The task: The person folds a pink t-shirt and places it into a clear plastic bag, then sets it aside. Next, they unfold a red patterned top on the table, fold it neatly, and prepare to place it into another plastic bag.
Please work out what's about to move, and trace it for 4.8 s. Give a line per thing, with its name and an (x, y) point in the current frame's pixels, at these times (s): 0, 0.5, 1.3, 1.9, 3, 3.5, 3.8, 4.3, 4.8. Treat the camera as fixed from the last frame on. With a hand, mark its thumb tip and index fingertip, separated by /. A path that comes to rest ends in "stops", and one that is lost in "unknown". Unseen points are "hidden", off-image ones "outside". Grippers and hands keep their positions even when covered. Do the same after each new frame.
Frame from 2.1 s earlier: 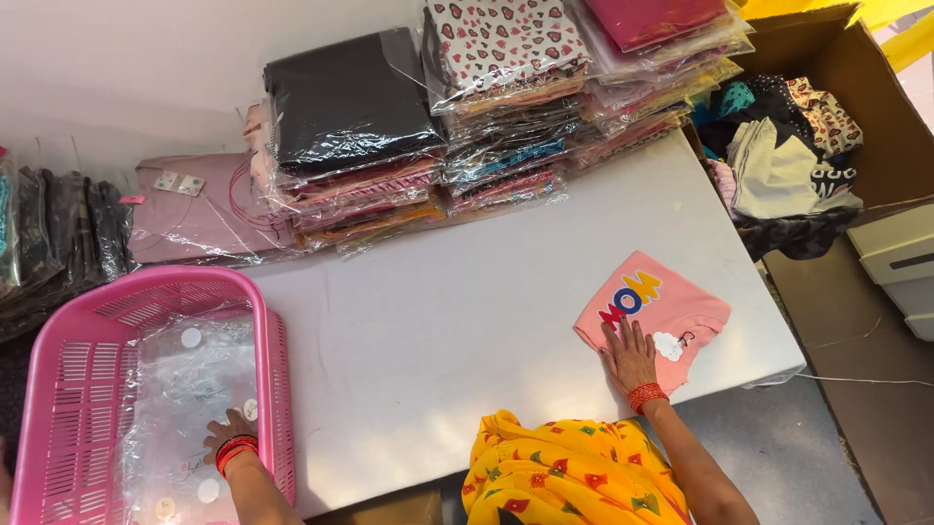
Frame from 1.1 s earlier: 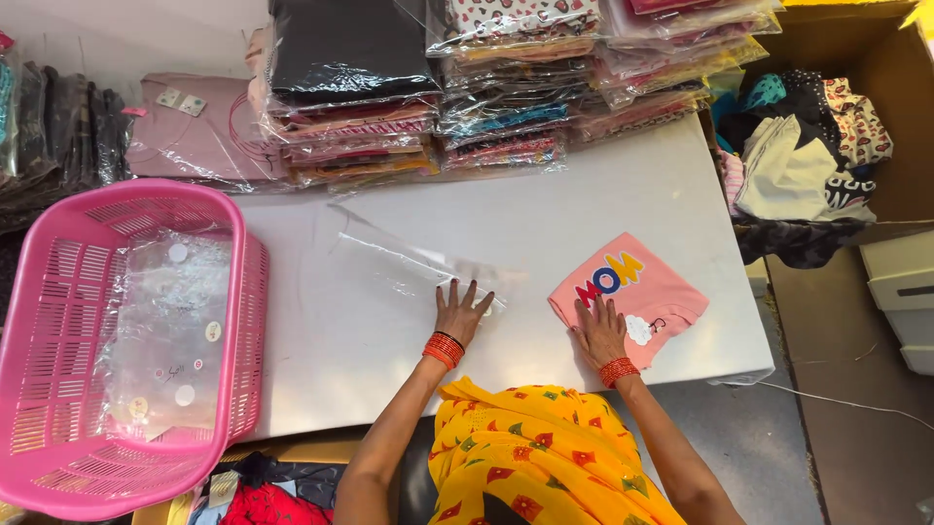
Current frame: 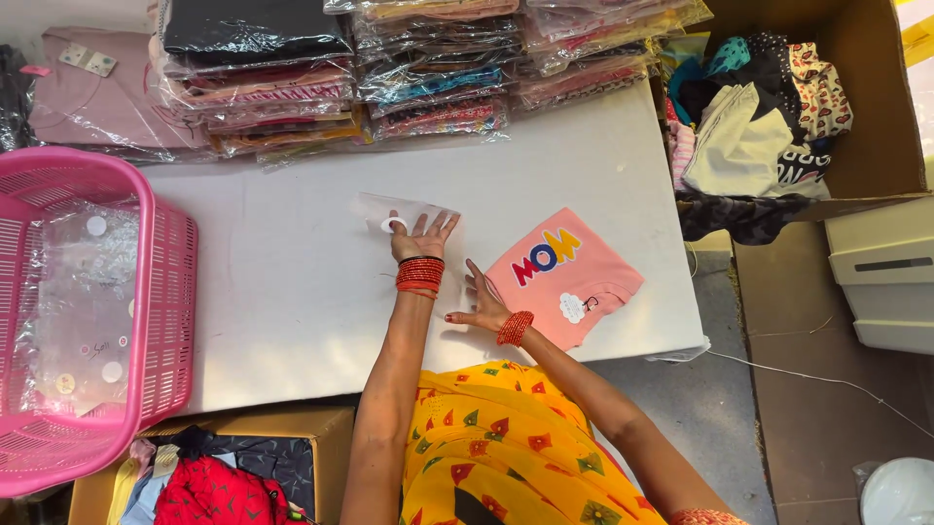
pink t-shirt with MOM print: (563, 277) (563, 277) (563, 277) (563, 277) (563, 277) (551, 279) (540, 271) (544, 276) (543, 256)
clear plastic bag: (420, 248) (402, 206) (422, 273) (403, 275) (403, 257) stops
left hand: (386, 223)/(389, 217) (400, 261)/(419, 229) (405, 304)/(429, 267) (337, 302)/(329, 299) (448, 294)/(447, 270) (452, 295)/(451, 270) (452, 293)/(451, 268) stops
right hand: (449, 318)/(471, 259) (498, 233)/(468, 218) (484, 266)/(471, 248) (486, 280)/(480, 263) (527, 260)/(530, 235) (582, 274)/(601, 256) (560, 282)/(577, 250) (532, 327)/(559, 291) (568, 291)/(561, 269)

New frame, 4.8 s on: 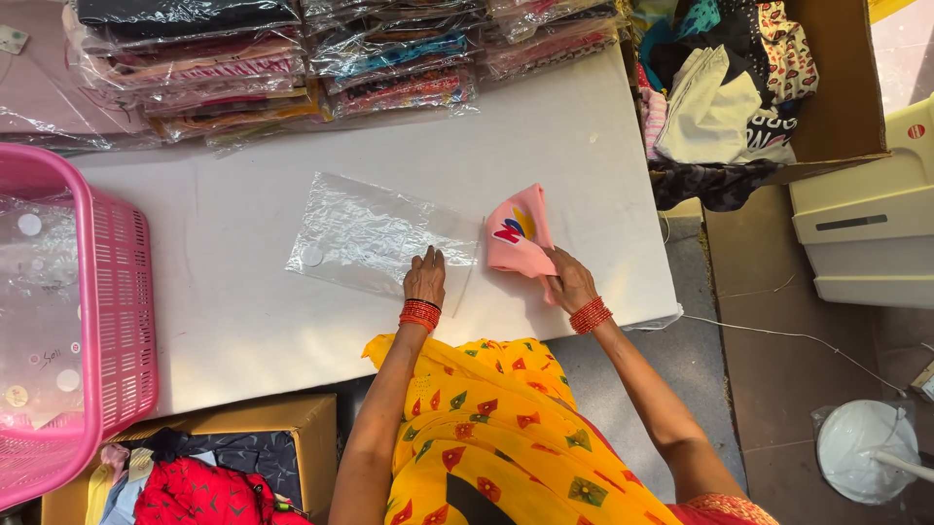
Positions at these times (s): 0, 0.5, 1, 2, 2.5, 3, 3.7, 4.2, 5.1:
pink t-shirt with MOM print: (521, 238) (480, 268) (490, 263) (479, 284) (419, 241) (430, 244) (470, 246) (505, 243) (509, 246)
clear plastic bag: (382, 241) (390, 232) (407, 217) (434, 240) (402, 235) (422, 252) (451, 234) (483, 233) (486, 240)
left hand: (427, 281)/(434, 252) (432, 263)/(437, 236) (460, 280)/(475, 245) (488, 303)/(499, 265) (472, 312)/(483, 267) (478, 308)/(488, 264) (500, 303)/(511, 266) (505, 284)/(504, 259) (443, 258)/(436, 258)
right hand: (548, 272)/(541, 249) (523, 306)/(509, 276) (526, 285)/(516, 257) (505, 308)/(497, 292) (439, 276)/(433, 240) (456, 264)/(449, 235) (505, 288)/(504, 258) (524, 301)/(520, 271) (480, 256)/(484, 233)

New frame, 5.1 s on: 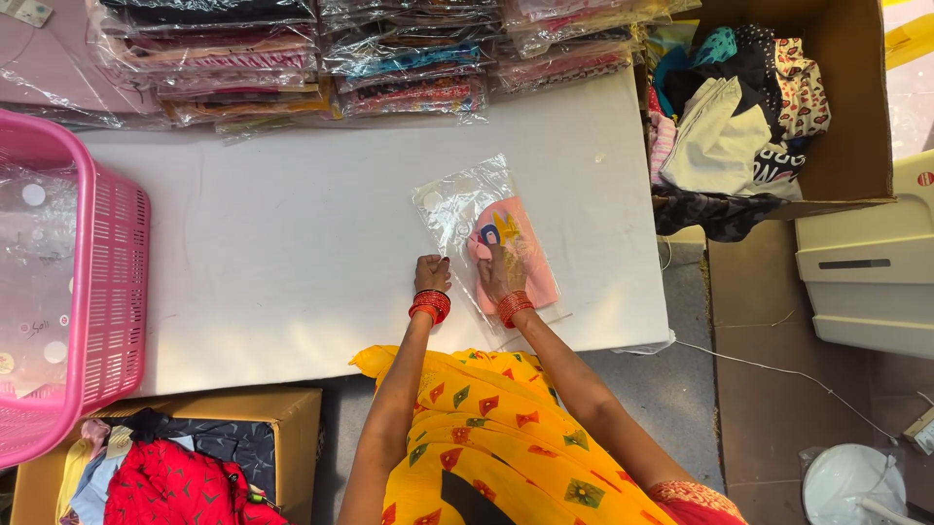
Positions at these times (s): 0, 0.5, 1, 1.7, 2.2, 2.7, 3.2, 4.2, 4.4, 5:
pink t-shirt with MOM print: (511, 254) (503, 256) (493, 257) (498, 259) (486, 236) (472, 240) (465, 244) (461, 250) (469, 255) (475, 254)
clear plastic bag: (489, 245) (483, 241) (476, 243) (485, 245) (486, 220) (457, 232) (451, 231) (449, 242) (456, 245) (460, 244)
left hand: (445, 259)/(438, 258) (446, 270)/(452, 272) (447, 265)/(430, 259) (459, 283)/(449, 277) (472, 318)/(446, 284) (483, 348)/(491, 334) (416, 258)/(398, 239) (410, 258)/(392, 245) (422, 261)/(400, 261) (425, 269)/(404, 259)
right hand: (481, 261)/(488, 238) (488, 262)/(493, 231) (488, 271)/(470, 241) (482, 240)/(487, 242) (477, 228)/(476, 217) (452, 252)/(443, 228) (446, 292)/(446, 262) (467, 287)/(450, 279) (483, 315)/(461, 299) (478, 293)/(462, 269)

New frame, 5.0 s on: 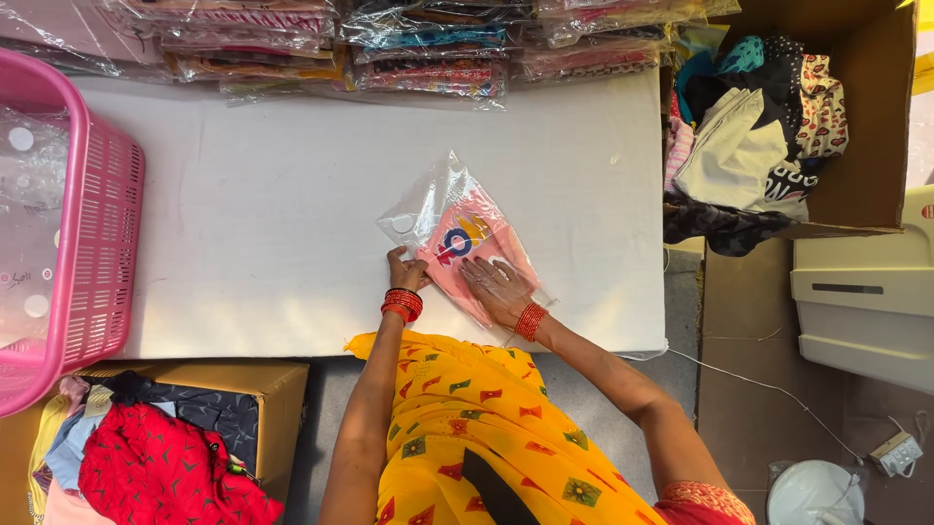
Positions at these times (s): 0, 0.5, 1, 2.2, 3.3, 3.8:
pink t-shirt with MOM print: (479, 254) (480, 249) (474, 256) (479, 231) (509, 244) (514, 241)
clear plastic bag: (464, 241) (471, 236) (465, 240) (474, 216) (508, 228) (511, 226)
left hand: (425, 261)/(405, 247) (416, 251)/(436, 254) (426, 251)/(441, 242) (462, 229)/(433, 201) (463, 279)/(454, 246) (538, 358)/(542, 362)
right hand: (477, 294)/(463, 267) (440, 267)/(435, 237) (444, 264)/(433, 241) (474, 230)/(482, 208) (501, 203)/(506, 208) (500, 200)/(508, 199)

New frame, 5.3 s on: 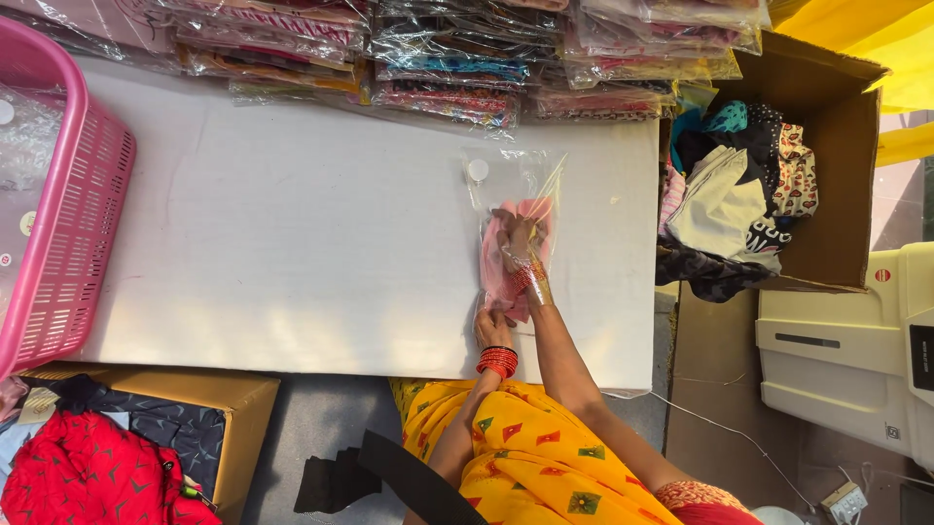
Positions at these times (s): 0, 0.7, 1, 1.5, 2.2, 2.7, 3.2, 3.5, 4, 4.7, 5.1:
pink t-shirt with MOM print: (515, 258) (512, 256) (504, 255) (504, 258) (502, 267) (498, 273) (504, 268) stops
clear plastic bag: (515, 238) (514, 238) (502, 235) (499, 239) (494, 250) (492, 252) (496, 248) (496, 245) (497, 253) (491, 248) (497, 243)
left hand: (496, 303)/(490, 305) (489, 307)/(501, 327) (495, 311)/(501, 326) (431, 268)/(432, 254) (440, 229)/(460, 212) (446, 230)/(465, 221) (450, 225)/(463, 218) (446, 238)/(473, 215) (459, 247)/(463, 235) (443, 254)/(464, 224) (462, 240)/(461, 227)
right hand: (505, 235)/(497, 216) (488, 228)/(487, 225) (475, 225)/(477, 215) (473, 244)/(480, 214) (484, 238)/(489, 209) (481, 242)/(479, 232) (478, 242)/(487, 224) (482, 242)/(486, 218) (481, 244)/(494, 230) (476, 239)/(472, 223) (481, 239)/(492, 208)

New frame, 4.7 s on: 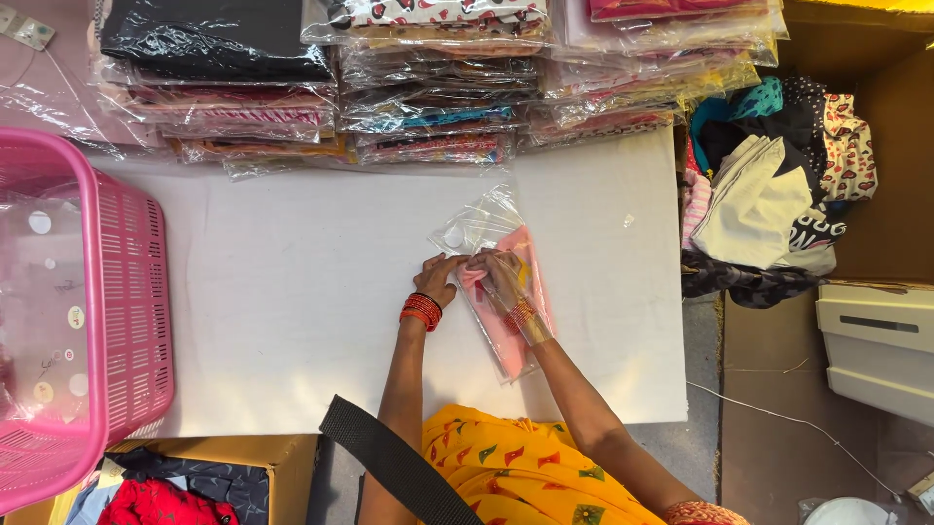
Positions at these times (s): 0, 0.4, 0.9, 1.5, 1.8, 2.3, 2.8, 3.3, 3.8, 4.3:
left hand: (451, 290)/(467, 258) (467, 276)/(464, 263) (475, 273)/(467, 248) (455, 266)/(454, 262) (453, 265)/(450, 260) (464, 263)/(448, 245) (434, 253)/(431, 257) (446, 288)/(434, 275) (517, 350)/(511, 324) (521, 328)/(517, 304)
right hand: (478, 279)/(471, 264) (483, 276)/(490, 244) (508, 271)/(521, 235) (488, 276)/(490, 250) (484, 278)/(491, 246) (470, 339)/(462, 311) (473, 372)/(467, 337) (464, 309)/(472, 273) (477, 325)/(481, 294) (481, 320)/(485, 293)

